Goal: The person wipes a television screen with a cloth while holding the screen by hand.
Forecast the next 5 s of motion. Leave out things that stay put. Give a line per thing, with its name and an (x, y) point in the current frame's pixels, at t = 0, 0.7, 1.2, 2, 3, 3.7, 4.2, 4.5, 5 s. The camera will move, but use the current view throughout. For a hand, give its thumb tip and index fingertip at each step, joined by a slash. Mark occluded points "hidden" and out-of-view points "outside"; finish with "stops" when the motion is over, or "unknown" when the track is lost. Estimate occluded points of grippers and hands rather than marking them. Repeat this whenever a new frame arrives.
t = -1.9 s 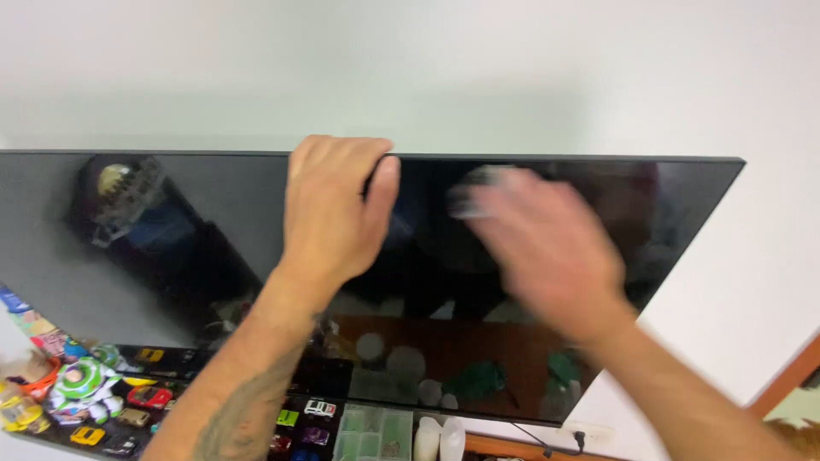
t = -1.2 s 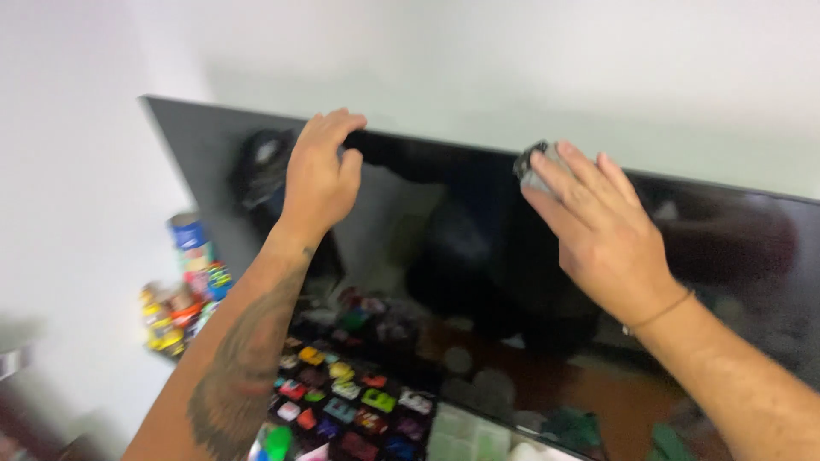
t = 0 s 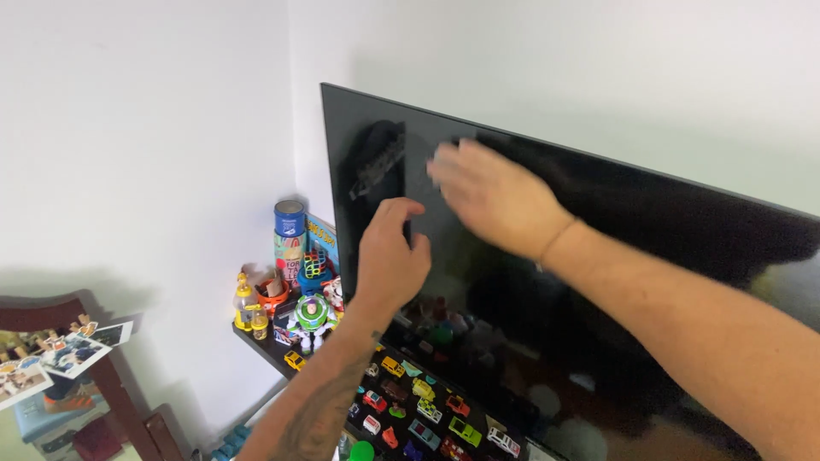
grey and black sock cloth: (438, 169) (385, 169) (382, 168) (352, 138) (367, 116) (429, 199) (425, 121) (472, 153) (696, 231)
left hand: (415, 233)/(417, 209) (398, 214)/(390, 190) (402, 172)/(381, 164) (358, 142)/(347, 130) (373, 123)/(369, 109) (430, 211)/(431, 197) (428, 213)/(425, 209) (476, 221)/(467, 216) (607, 279)/(590, 260)
right hand: (462, 202)/(451, 186) (400, 202)/(385, 174) (428, 143)/(439, 92) (442, 141)/(434, 104) (455, 138)/(441, 107) (454, 243)/(444, 202) (436, 180)/(425, 140) (505, 210)/(496, 167) (739, 300)/(723, 251)

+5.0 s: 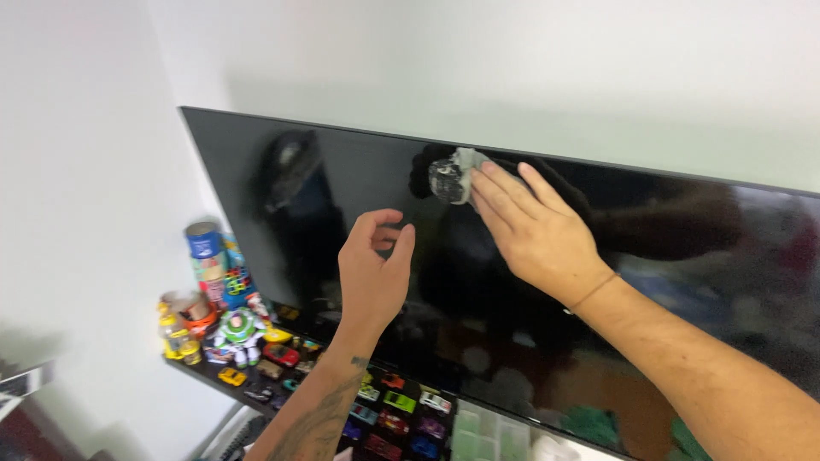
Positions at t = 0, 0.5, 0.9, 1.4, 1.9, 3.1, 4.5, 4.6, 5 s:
grey and black sock cloth: (455, 177) (602, 328) (596, 379) (615, 424) (572, 441) (556, 188) (767, 238) (585, 206) outside
left hand: (412, 228)/(401, 215) (575, 318)/(577, 307) (518, 317)/(526, 324) outside (590, 432)/(567, 409) (478, 179)/(467, 149) (502, 133)/(504, 135) (523, 137)/(519, 133) (717, 177)/(702, 157)
right hand: (495, 222)/(475, 187) (667, 378)/(643, 351) (648, 437)/(644, 396) (643, 406)/(600, 390) (609, 394)/(577, 380) (549, 245)/(524, 200) (706, 262)/(793, 251) (559, 247)/(565, 208) outside

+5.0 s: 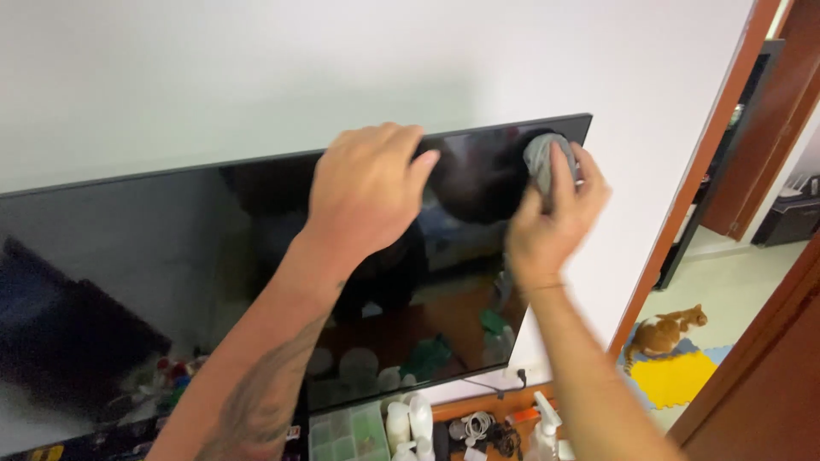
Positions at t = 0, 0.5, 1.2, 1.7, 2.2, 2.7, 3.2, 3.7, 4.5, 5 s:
grey and black sock cloth: (547, 160) (525, 145) (458, 269) (496, 252) (535, 205) (505, 362) (496, 355) (524, 293) (456, 355) (466, 295)
left hand: (432, 158)/(417, 143) (441, 118)/(418, 154) (449, 155)/(419, 161) (441, 186)/(410, 173) (439, 197)/(420, 166) (465, 432)/(454, 416) (461, 457)/(454, 442) (460, 448)/(451, 434) outside/(431, 451) (435, 453)/(425, 441)
right hand: (537, 180)/(553, 142) (527, 166)/(524, 138) (461, 289)/(450, 276) (504, 270)/(486, 260) (536, 232)/(519, 217) (510, 370)/(492, 362) (509, 374)/(489, 359) (518, 306)/(516, 301) (469, 373)/(450, 361) (465, 310)/(456, 306)

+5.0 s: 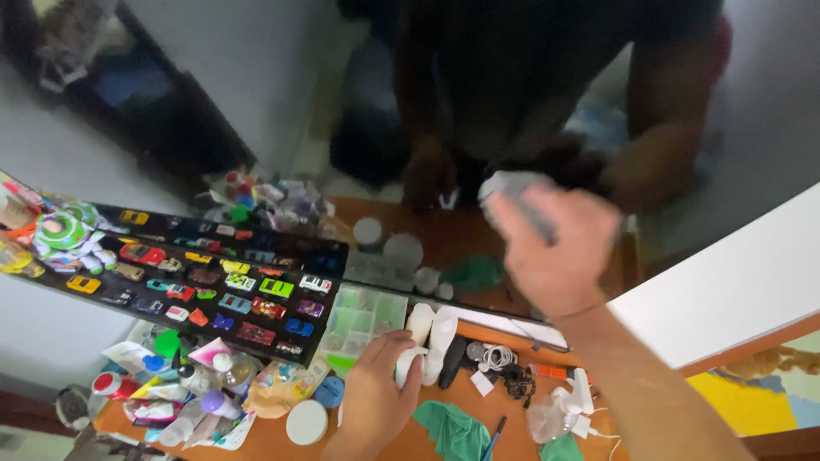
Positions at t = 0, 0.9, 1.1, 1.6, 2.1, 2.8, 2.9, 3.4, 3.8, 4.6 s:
grey and black sock cloth: (515, 197) (401, 267) (401, 245) (347, 267) (303, 158) (222, 217) (247, 254) (143, 217) outside (6, 137)
left hand: (416, 362)/(410, 346) (372, 351)/(368, 338) (345, 344)/(342, 329) (304, 338)/(299, 317) (275, 315)/(268, 293) (247, 314)/(236, 294) (233, 315)/(219, 295) (186, 299)/(164, 281) (144, 266)/(118, 248) (108, 280)/(84, 266)
right hand: (505, 219)/(493, 208) (418, 290)/(390, 270) (416, 272)/(404, 255) (362, 288)/(331, 262) (331, 205)/(289, 174) (246, 254)/(200, 225) (269, 280)/(231, 257) (176, 241)/(129, 208) (37, 71)/outside (51, 177)/outside

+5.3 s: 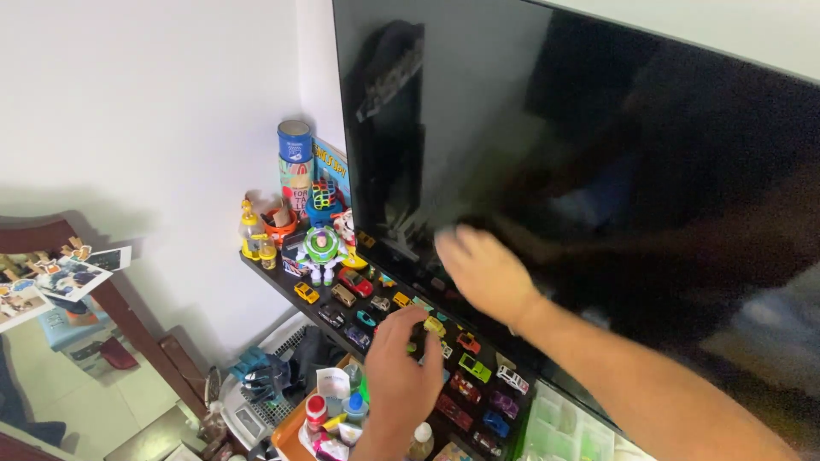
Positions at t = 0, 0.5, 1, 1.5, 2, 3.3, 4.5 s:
grey and black sock cloth: (447, 238) (414, 129) (383, 50) (361, 117) (346, 100) (415, 267) (453, 202)
left hand: (433, 334)/(421, 314) (412, 319)/(402, 303) (385, 334)/(373, 319) (349, 343)/(335, 331) (347, 347)/(332, 335) (415, 297)/(420, 290) (462, 197)/(436, 183)
right hand: (454, 268)/(439, 234) (423, 175)/(410, 131) (397, 91)/(385, 54) (379, 152)/(384, 148) (348, 134)/(337, 102) (425, 291)/(410, 267) (526, 57)/(542, 34)

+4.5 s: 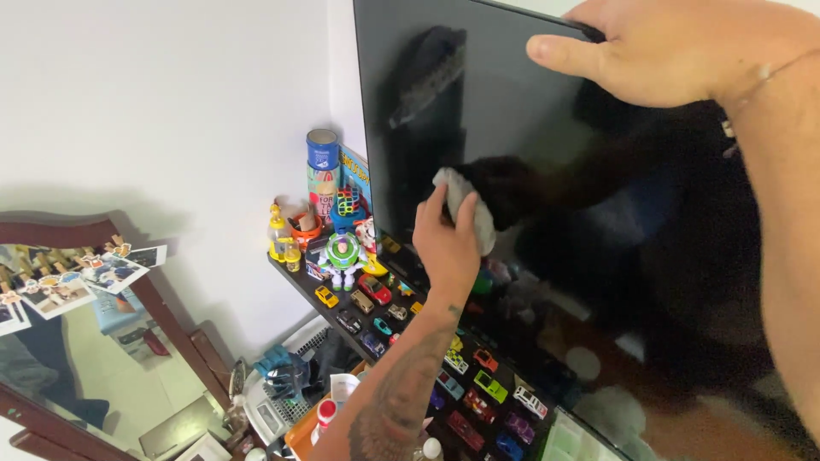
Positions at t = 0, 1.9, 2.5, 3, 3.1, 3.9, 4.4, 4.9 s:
grey and black sock cloth: (464, 205) (500, 251) (441, 215) (502, 254) (506, 257) (439, 297) (404, 178) (442, 219)
left hand: (473, 200)/(447, 185) (516, 269)/(494, 248) (436, 233)/(429, 215) (520, 284)/(508, 268) (528, 299)/(520, 272) (432, 382)/(433, 367) (426, 387)/(425, 372) (406, 406)/(407, 392)
right hand: (536, 52)/(558, 29) (542, 89)/(604, 53) (511, 217)/(521, 175) (524, 309)/(507, 267) (527, 316)/(507, 274) (450, 327)/(435, 297) (404, 224)/(396, 193) (453, 259)/(438, 236)

